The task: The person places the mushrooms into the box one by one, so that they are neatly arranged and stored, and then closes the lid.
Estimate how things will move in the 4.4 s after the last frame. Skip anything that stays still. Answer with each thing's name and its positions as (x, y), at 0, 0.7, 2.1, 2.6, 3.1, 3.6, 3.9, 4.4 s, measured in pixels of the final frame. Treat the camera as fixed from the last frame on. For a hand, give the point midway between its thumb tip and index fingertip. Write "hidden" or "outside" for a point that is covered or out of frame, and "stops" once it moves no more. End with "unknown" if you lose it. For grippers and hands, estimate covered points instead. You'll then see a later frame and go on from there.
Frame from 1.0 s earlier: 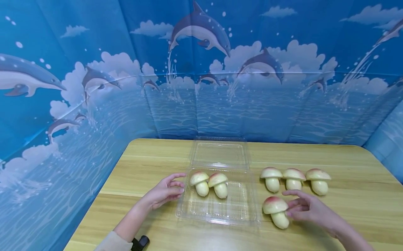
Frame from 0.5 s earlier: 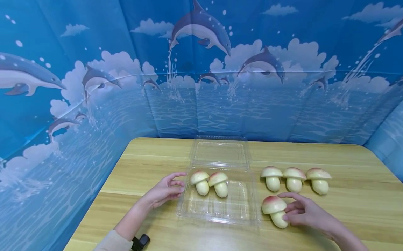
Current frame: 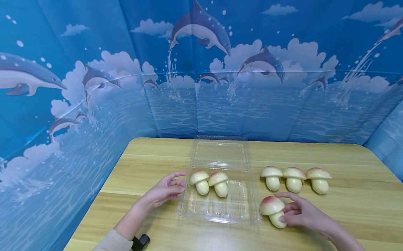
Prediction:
cream toy mushroom with red-tipped cap: (273, 210) (273, 210) (275, 202) (274, 198) (270, 193) (262, 186) (257, 184) (246, 181)
right hand: (285, 206) (284, 206) (287, 198) (286, 193) (281, 190) (272, 182) (267, 180) (255, 176)

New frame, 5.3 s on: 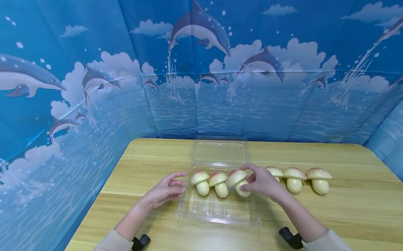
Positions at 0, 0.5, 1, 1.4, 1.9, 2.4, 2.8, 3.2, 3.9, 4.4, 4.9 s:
right hand: (245, 179) (244, 181) (244, 180) (243, 181) (244, 182) (244, 184) (246, 178) (249, 177) (280, 177) (299, 180) (319, 180)

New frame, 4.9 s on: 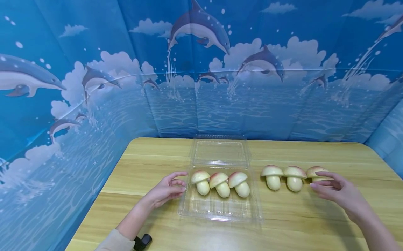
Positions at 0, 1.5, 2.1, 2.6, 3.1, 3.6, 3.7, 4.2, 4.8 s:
cream toy mushroom with red-tipped cap: (318, 175) (319, 177) (319, 177) (320, 176) (321, 176) (320, 176) (319, 175) (314, 173) (299, 173)
right hand: (319, 179) (331, 174) (328, 173) (329, 172) (329, 172) (330, 173) (329, 173) (323, 170) (309, 169)

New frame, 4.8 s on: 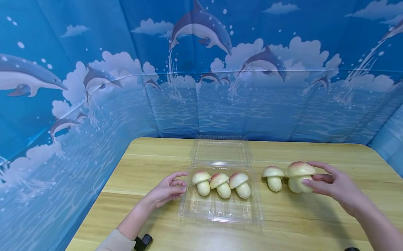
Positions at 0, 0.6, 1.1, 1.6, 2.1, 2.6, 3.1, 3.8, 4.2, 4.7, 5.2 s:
cream toy mushroom with red-tipped cap: (301, 175) (286, 179) (270, 182) (251, 187) (232, 191) (219, 195) (207, 198) (200, 200) stops
right hand: (311, 171) (296, 175) (278, 177) (260, 182) (240, 187) (227, 190) (215, 194) (207, 196) (206, 197) (205, 201) (206, 200)

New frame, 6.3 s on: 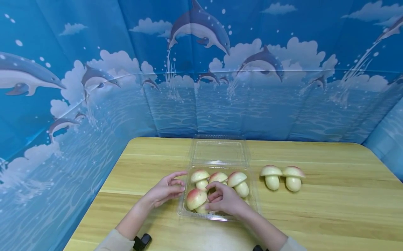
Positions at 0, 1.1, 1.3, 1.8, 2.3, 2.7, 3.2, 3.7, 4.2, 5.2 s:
right hand: (211, 198) (233, 192) (237, 191) (251, 185) (269, 184) (282, 183) (296, 182) (306, 180) (306, 178) (302, 175)

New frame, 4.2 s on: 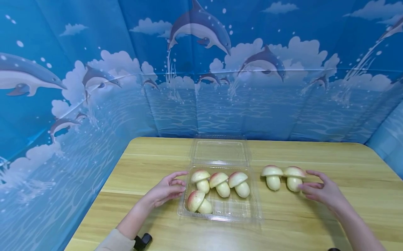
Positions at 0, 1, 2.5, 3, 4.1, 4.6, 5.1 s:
cream toy mushroom with red-tipped cap: (294, 178) (295, 177) (311, 183) (307, 184) (283, 186) (271, 187) (259, 188)
right hand: (308, 179) (304, 176) (321, 181) (318, 182) (294, 183) (281, 185) (271, 186)

